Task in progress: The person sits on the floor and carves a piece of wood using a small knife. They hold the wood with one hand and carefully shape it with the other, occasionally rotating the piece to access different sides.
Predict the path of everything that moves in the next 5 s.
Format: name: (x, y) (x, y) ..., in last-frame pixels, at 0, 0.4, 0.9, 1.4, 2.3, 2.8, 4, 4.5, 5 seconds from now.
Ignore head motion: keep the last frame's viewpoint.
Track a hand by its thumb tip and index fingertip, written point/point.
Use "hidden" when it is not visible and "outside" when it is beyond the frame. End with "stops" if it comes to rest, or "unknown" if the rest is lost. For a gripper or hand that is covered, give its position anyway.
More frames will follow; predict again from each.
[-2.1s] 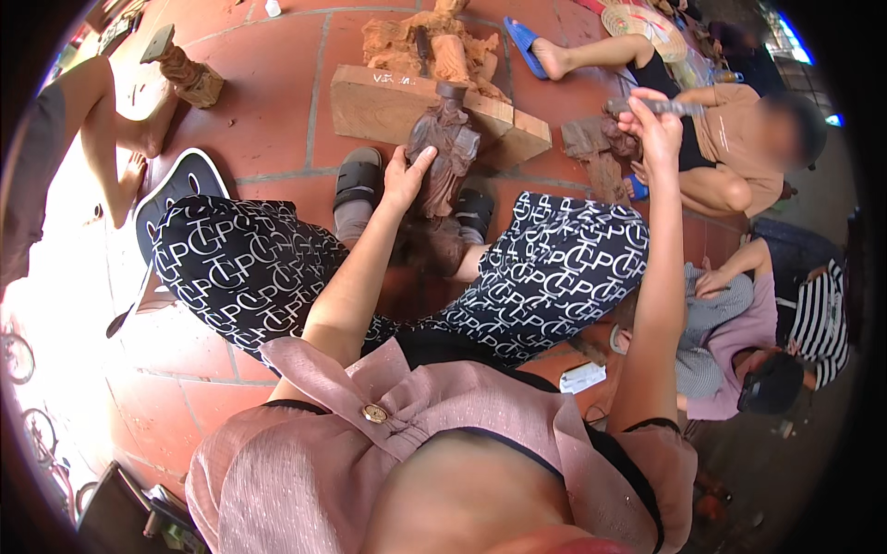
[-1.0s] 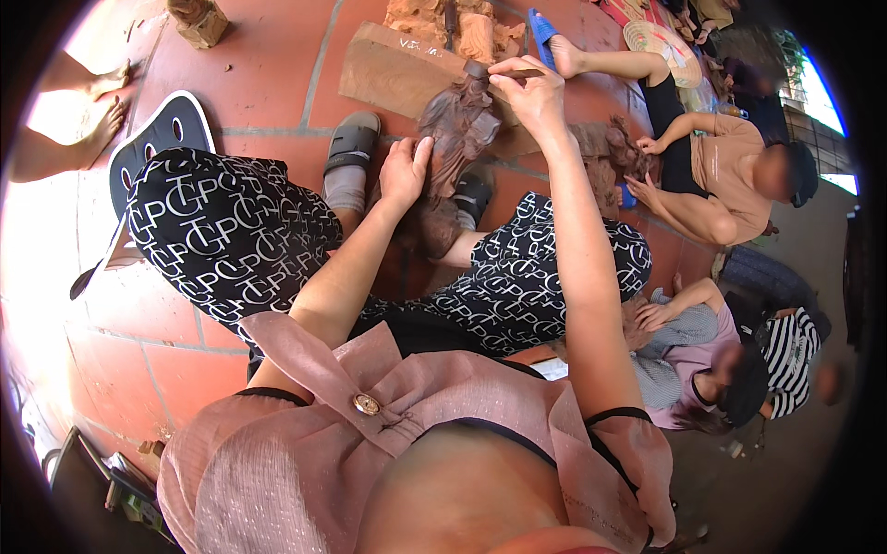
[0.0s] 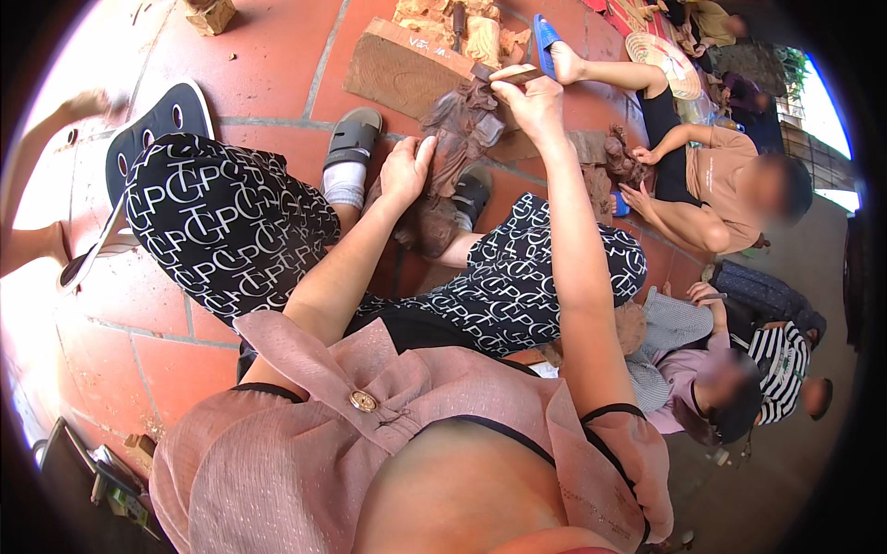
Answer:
flat metal carving knife: (514, 78) (552, 72) (597, 87) (600, 93) (557, 124) (557, 124) (508, 115) (569, 109) (528, 127)
left hand: (430, 141)/(420, 145) (415, 128)/(426, 148) (338, 132)/(341, 130) (340, 136)/(342, 134) (330, 138)/(336, 134) (361, 143)/(358, 136) (390, 176)/(390, 169) (381, 145)/(380, 141) (446, 115)/(446, 111)
right hand: (498, 85)/(497, 80) (527, 69)/(527, 65) (585, 77)/(583, 73) (593, 82)/(592, 82) (578, 88)/(563, 100) (567, 97)/(558, 106) (487, 115)/(488, 109) (543, 95)/(549, 93) (503, 118)/(508, 129)

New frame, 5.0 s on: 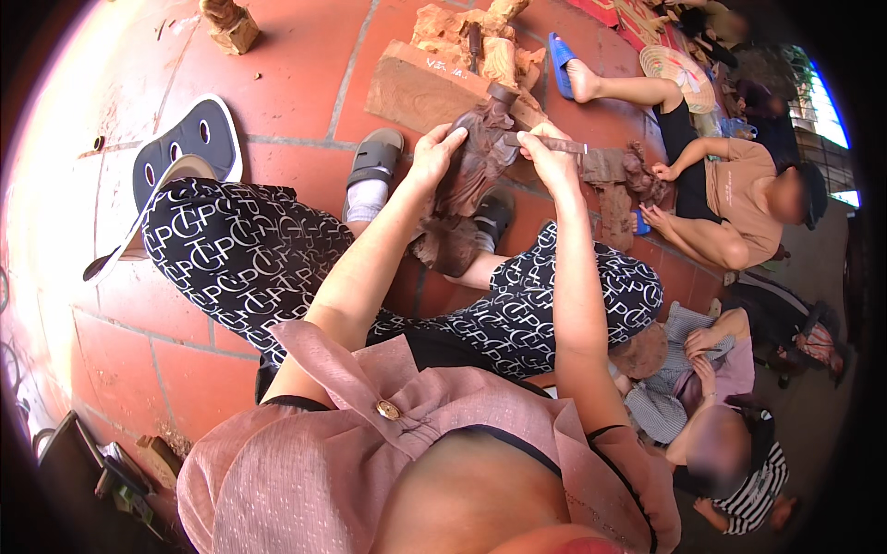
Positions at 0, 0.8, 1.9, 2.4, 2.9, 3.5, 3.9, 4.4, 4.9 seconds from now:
dark carved wooden statue: (473, 173) (438, 172) (430, 171) stops
flat metal carving knife: (549, 143) (519, 132) (519, 135) (513, 131) (514, 134) (523, 126) (509, 129) (502, 128) (518, 128)
left hand: (464, 131)/(465, 127) (495, 187)/(480, 132) (500, 196)/(471, 139) (499, 195)/(472, 138) (499, 192)/(478, 134) (503, 201)/(492, 147) (500, 210)/(499, 170) (500, 218)/(492, 166) (497, 217)/(493, 168)
right hand: (523, 134)/(528, 146) (485, 123)/(492, 123) (483, 134)/(490, 132) (482, 133)/(489, 131) (487, 128)/(491, 125) stops

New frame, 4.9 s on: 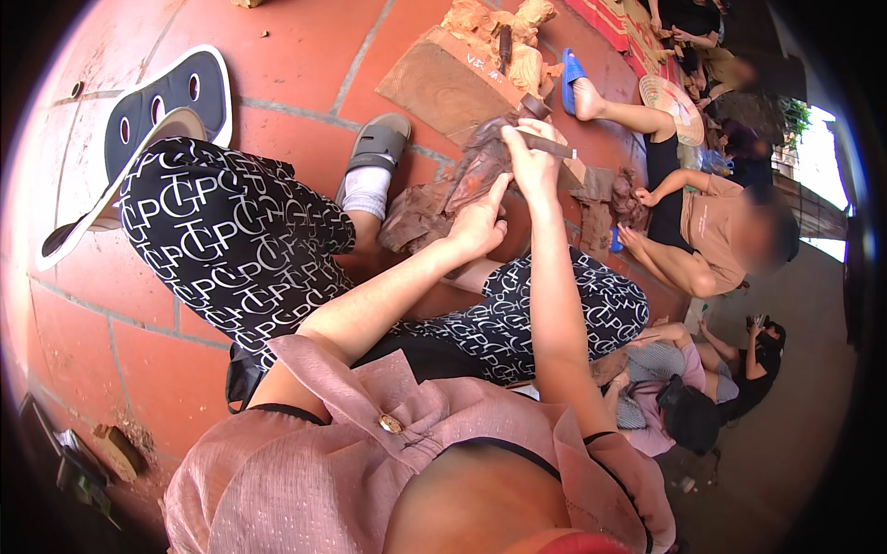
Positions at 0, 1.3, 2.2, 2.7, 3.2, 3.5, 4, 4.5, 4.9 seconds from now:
dark carved wooden statue: (470, 177) (534, 154) (534, 154) (534, 154) (539, 151) (543, 149) (560, 155) (566, 163) (583, 179)
flat metal carving knife: (542, 143) (524, 205) (482, 177) (451, 150) (430, 126) (437, 124) (447, 120) (427, 127) (463, 142)
left hand: (501, 224)/(504, 175) (490, 173)/(498, 184) (466, 144)/(472, 149) (476, 148)/(465, 132) (441, 118)/(451, 116) (448, 118)/(457, 114) (452, 116)/(460, 111) (443, 122)/(450, 118) (479, 157)/(471, 157)
right hand: (508, 130)/(518, 128) (508, 182)/(516, 179) (481, 178)/(485, 157) (472, 151)/(478, 136) (458, 162)/(466, 134) (456, 163)/(470, 132) (454, 163)/(475, 128) (453, 169)/(467, 138) (464, 190)/(476, 178)

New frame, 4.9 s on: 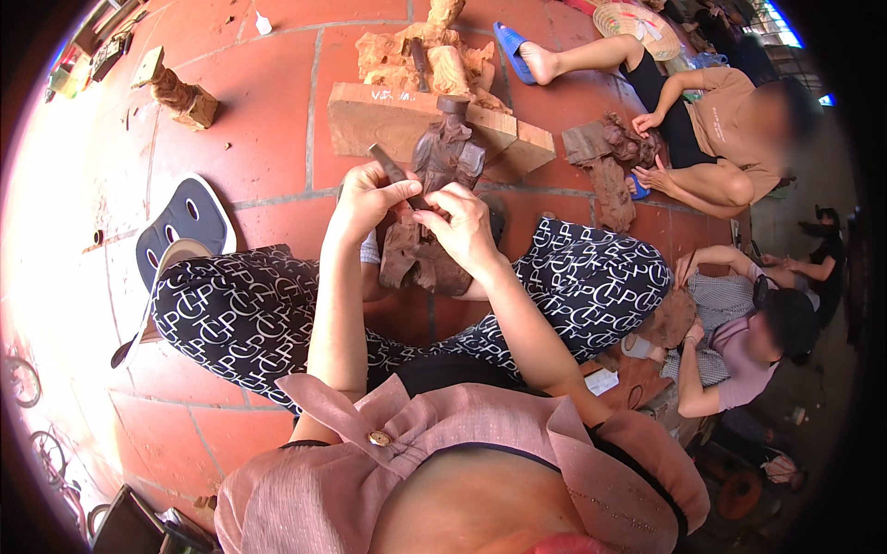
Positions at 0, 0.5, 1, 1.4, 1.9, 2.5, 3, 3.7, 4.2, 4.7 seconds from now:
dark carved wooden statue: (442, 172) (437, 205) (442, 203) (444, 201) (442, 199) (435, 199) (426, 201) (434, 202) (437, 201) (446, 203)
flat metal carving knife: (395, 175) (495, 53) (498, 75) (505, 75) (493, 70) (475, 56) (454, 50) (509, 80) (519, 94) (517, 108)
left hand: (415, 181)/(410, 184) (503, 70)/(482, 64) (506, 86)/(486, 83) (513, 87)/(491, 87) (495, 84)/(480, 80) (477, 68)/(462, 74) (458, 60)/(445, 71) (504, 100)/(495, 96) (509, 109)/(506, 100) (505, 119)/(506, 108)
right hand: (421, 215)/(427, 200) (457, 108)/(468, 99) (456, 120)/(461, 112) (455, 119)/(463, 117) (455, 119)/(458, 114) (450, 116)/(456, 109) (445, 116)/(455, 110) (452, 119)/(459, 121) (461, 115)/(467, 126) (454, 125)/(463, 126)

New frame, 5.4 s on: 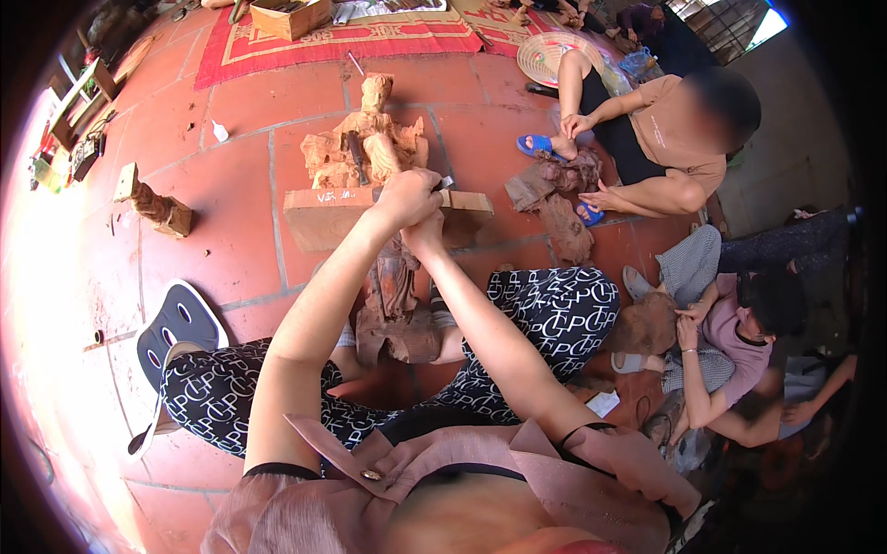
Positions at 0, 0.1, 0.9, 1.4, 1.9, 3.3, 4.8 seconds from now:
dark carved wooden statue: (394, 283) (395, 282) (387, 265) (382, 261) (392, 246) (414, 289) (396, 273)
flat metal carving knife: (441, 184) (445, 182) (392, 211) (393, 210) (401, 206) (395, 205) (457, 167)
left hand: (437, 196)/(438, 184) (437, 193)/(436, 181) (452, 204)/(460, 189) (455, 195)/(460, 180) (439, 198)/(442, 171) (436, 184)/(437, 161) (366, 229)/(365, 234)
right hand: (397, 209)/(405, 201) (397, 207)/(407, 199) (407, 204)/(420, 192) (404, 200)/(420, 185) (394, 205)/(412, 184) (388, 198)/(405, 176) (434, 170)/(433, 176)

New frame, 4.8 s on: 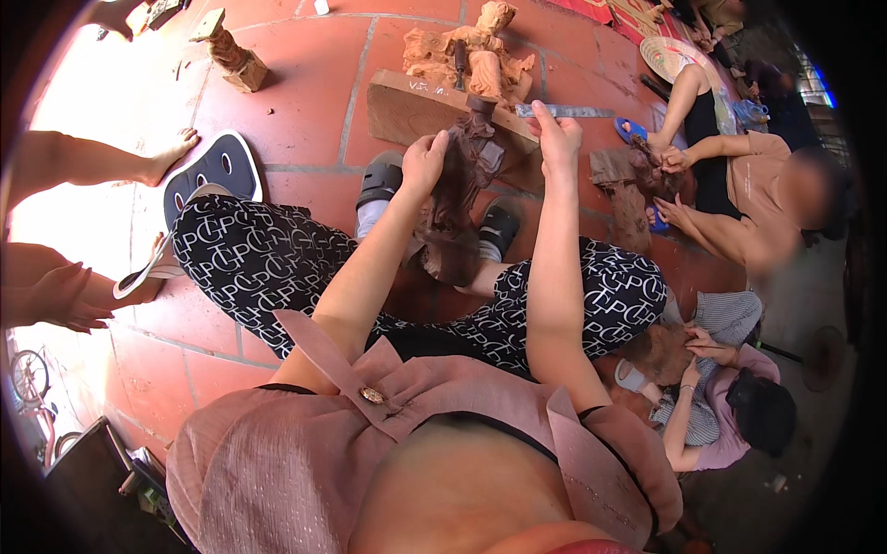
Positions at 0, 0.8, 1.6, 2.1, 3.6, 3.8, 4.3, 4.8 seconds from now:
flat metal carving knife: (560, 111) (513, 100) (501, 106) (497, 103) (542, 102) (518, 102) (514, 91) (513, 95)
left hand: (446, 133)/(442, 139) (456, 168)/(442, 166) (453, 169)/(443, 180) stops
right hand: (536, 103)/(533, 109) (484, 112)/(490, 112) (487, 115)/(495, 110) (489, 116)/(495, 110) (510, 103)/(514, 104) (491, 111)/(497, 104) (498, 109)/(507, 102) (493, 113)/(497, 103)

